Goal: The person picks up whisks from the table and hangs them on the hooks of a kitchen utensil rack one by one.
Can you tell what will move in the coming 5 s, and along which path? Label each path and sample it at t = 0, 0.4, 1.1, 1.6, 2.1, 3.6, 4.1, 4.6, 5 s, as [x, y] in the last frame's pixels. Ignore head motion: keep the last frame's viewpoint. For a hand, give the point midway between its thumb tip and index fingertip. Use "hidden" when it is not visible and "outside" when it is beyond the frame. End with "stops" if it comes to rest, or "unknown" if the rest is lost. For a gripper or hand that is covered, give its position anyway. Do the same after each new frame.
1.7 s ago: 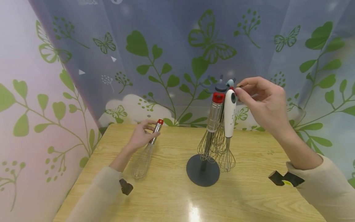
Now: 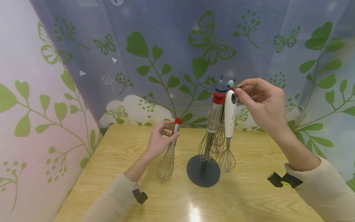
steel whisk with red cap: [172, 147] [176, 145] [180, 142] [182, 139] [185, 137] [191, 129] [192, 125] stops
left hand: [178, 127] [181, 126] [184, 123] [186, 120] [188, 118] [194, 108] [194, 104] stops

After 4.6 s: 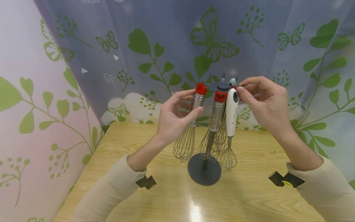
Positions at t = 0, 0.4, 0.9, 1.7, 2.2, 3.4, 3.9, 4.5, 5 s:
left hand: [198, 102] [198, 102] [198, 102] [201, 103] [202, 106] stops

